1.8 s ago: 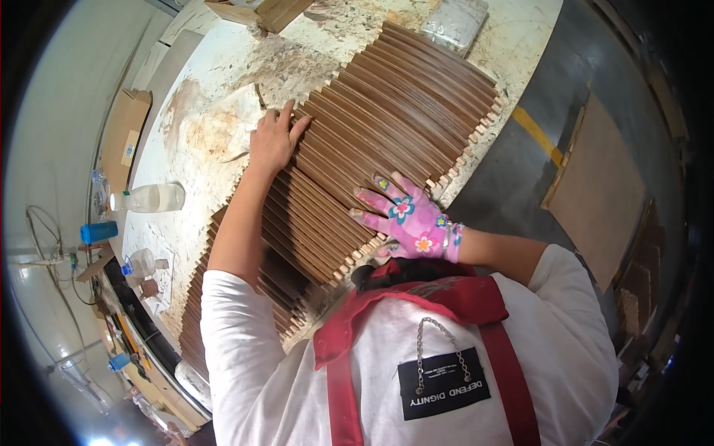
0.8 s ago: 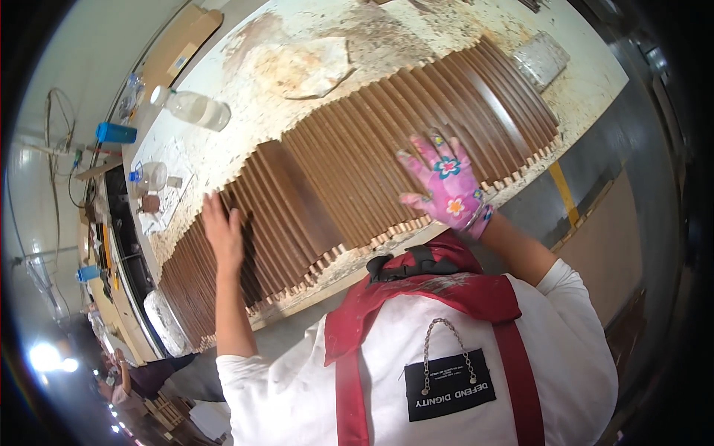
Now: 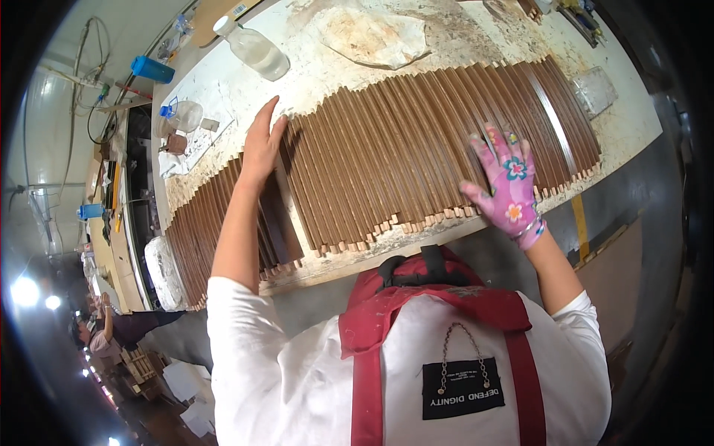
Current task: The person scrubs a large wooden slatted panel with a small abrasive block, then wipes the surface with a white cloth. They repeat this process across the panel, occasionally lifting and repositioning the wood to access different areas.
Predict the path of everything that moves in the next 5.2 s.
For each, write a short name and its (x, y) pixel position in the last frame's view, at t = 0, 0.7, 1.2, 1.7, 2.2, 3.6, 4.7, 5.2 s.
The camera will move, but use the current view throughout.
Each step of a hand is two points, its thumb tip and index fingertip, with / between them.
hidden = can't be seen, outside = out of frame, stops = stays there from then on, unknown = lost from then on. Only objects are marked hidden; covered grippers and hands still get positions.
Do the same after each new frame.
row of brown wooden slats: (357, 162) (342, 175) (347, 182) (361, 172) (382, 170) (412, 168) (413, 168) (357, 176)
left hand: (284, 119)/(275, 99) (317, 105)/(315, 87) (355, 102)/(357, 83) (383, 92)/(376, 71) (412, 89)/(402, 66) (507, 120)/(525, 93) (493, 69)/(496, 41) (368, 165)/(376, 125)
right hand: (459, 191)/(467, 141) (334, 267)/(328, 242) (357, 263)/(374, 254) (405, 237)/(425, 235) (429, 227)/(443, 225) (556, 160)/(581, 157) (521, 151)/(548, 135) (535, 148)/(556, 133)

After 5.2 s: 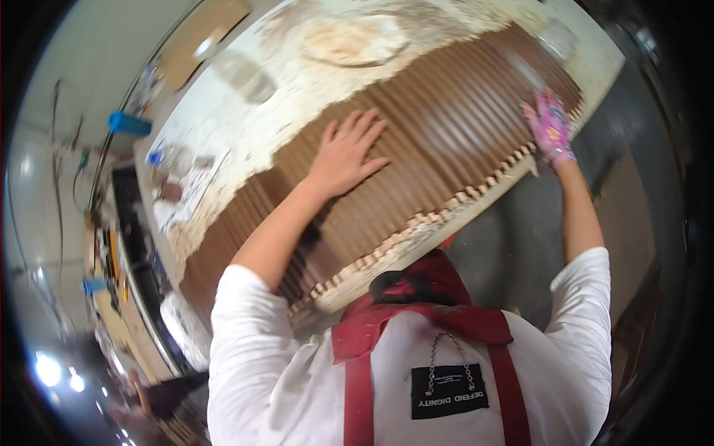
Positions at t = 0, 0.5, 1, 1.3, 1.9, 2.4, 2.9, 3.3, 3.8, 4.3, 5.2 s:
row of brown wooden slats: (368, 178) (339, 192) (335, 191) (325, 202) (272, 251) (272, 250) (261, 258) (260, 265) (265, 255) (276, 252) (263, 269)
left hand: (379, 162)/(377, 121) (205, 293)/(185, 290) (240, 285)/(219, 280) (226, 284)/(215, 274) (227, 320)/(204, 309) (229, 315)/(207, 300) (190, 284)/(182, 270) (193, 267)/(192, 262) (204, 248)/(204, 240) (200, 251)/(202, 249) (203, 236)/(202, 219)
right hand: (522, 106)/(535, 87) (443, 141)/(442, 95) (389, 189)/(375, 149) (389, 187)/(375, 148) (304, 269)/(285, 235) (300, 291)/(279, 265) (270, 331)/(255, 310) (246, 363)/(232, 351) (251, 354)/(232, 346) (245, 355)/(229, 341) (255, 349)/(230, 325)

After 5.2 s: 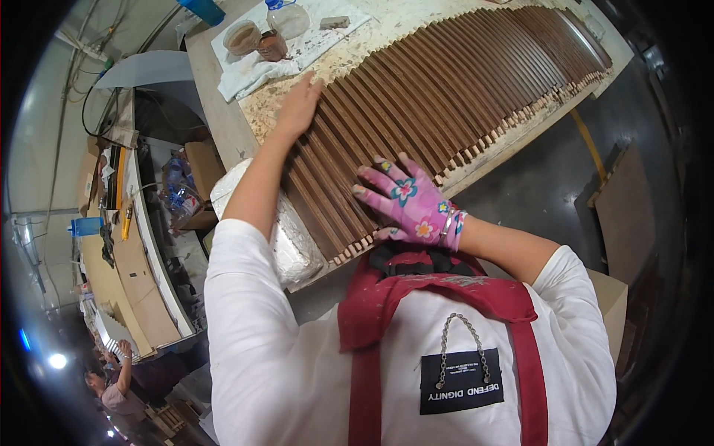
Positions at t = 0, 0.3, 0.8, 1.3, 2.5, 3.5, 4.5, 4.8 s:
row of brown wooden slats: (430, 111) (431, 106) (445, 101) (445, 97) (464, 93) (486, 79) (490, 80) (499, 78)
left hand: (325, 85)/(317, 76) (333, 93)/(320, 85) (353, 82)/(341, 68) (371, 66)/(355, 53) (417, 43)/(404, 34) (448, 27)/(435, 17) (483, 23)/(465, 11) (505, 36)/(496, 15)
right hand: (382, 236)/(359, 192) (382, 233)/(362, 194) (401, 218)/(396, 169) (418, 211)/(413, 162) (448, 168)/(464, 126) (483, 146)/(484, 107) (517, 105)/(527, 81) (525, 101)/(535, 80)

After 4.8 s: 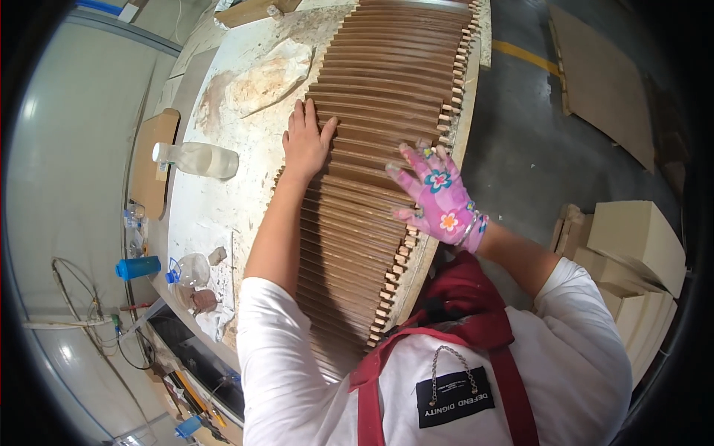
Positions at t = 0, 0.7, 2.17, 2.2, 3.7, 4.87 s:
row of brown wooden slats: (357, 201) (359, 199) (329, 227) (331, 223) (345, 207) (329, 258)
left hand: (332, 122)/(307, 102) (306, 105)/(294, 98) (313, 294)/(288, 278) (316, 274)/(288, 256) (409, 186)/(363, 160) (338, 399)/(327, 403)
right hand: (394, 217)/(390, 170) (414, 146)/(419, 102) (364, 148)/(339, 116) (366, 151)/(340, 120) (400, 141)/(371, 118) (391, 116)/(361, 99)

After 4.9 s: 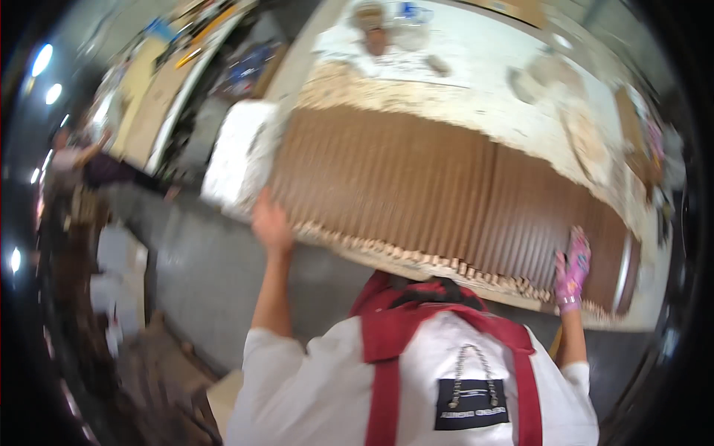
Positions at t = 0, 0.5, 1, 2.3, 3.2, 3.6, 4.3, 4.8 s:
row of brown wooden slats: (457, 195) (520, 216) (518, 214) (583, 257) (575, 250) (606, 261) (610, 269) (614, 278)
stained white cloth: (586, 143) (586, 143) (586, 143) (526, 158) (586, 230) (602, 190) (592, 245) (602, 257)
left hand: (273, 206)/(263, 192) (258, 197)/(250, 188) (351, 193)/(341, 171) (590, 160)/(589, 153) (615, 262)/(619, 250) (636, 225)/(633, 215) (621, 267)/(625, 256) (624, 275)/(631, 271)
right hand: (561, 250)/(575, 228) (547, 249)/(565, 228) (600, 205)/(610, 181) (610, 249)/(615, 231) (568, 295)/(578, 265) (595, 288)/(608, 265) (598, 284)/(608, 267) (602, 283)/(613, 267)

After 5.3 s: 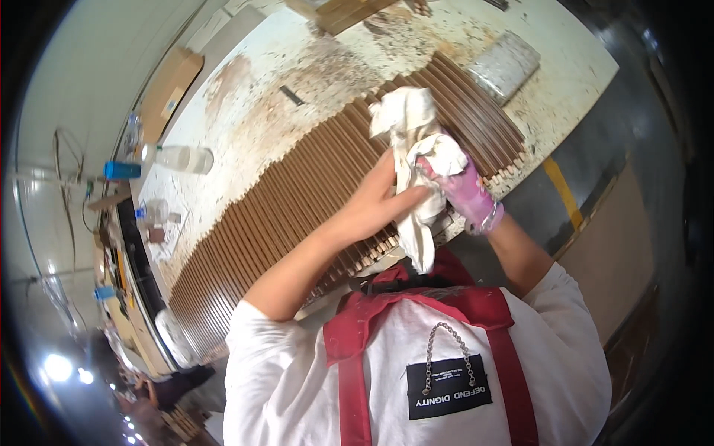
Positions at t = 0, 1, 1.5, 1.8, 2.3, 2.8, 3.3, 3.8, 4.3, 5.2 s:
row of brown wooden slats: (307, 206) (278, 241) (263, 247) (259, 253) (258, 259) (254, 258) (260, 279) (256, 266) (245, 259) (245, 281)
stained white cloth: (413, 156) (323, 96) (282, 176) (307, 228) (255, 194) (296, 286) (245, 259) (207, 236) (252, 269) (219, 260)
left hand: (412, 180)/(404, 142) (410, 236)/(406, 198) (402, 241)/(395, 203) (370, 261)/(349, 232) (372, 258)/(347, 230) (351, 276)/(320, 262) (326, 292)/(286, 304) (296, 302)/(259, 305) (296, 304)/(273, 293) (277, 313)/(252, 303)
right hand: (432, 154)/(422, 129) (303, 91)/(299, 91) (286, 172)/(263, 176) (309, 213)/(288, 228) (257, 186)/(246, 187) (289, 277)/(280, 287) (245, 251)/(245, 253) (227, 255)/(223, 250) (247, 264)/(236, 259) (221, 248)/(208, 247)

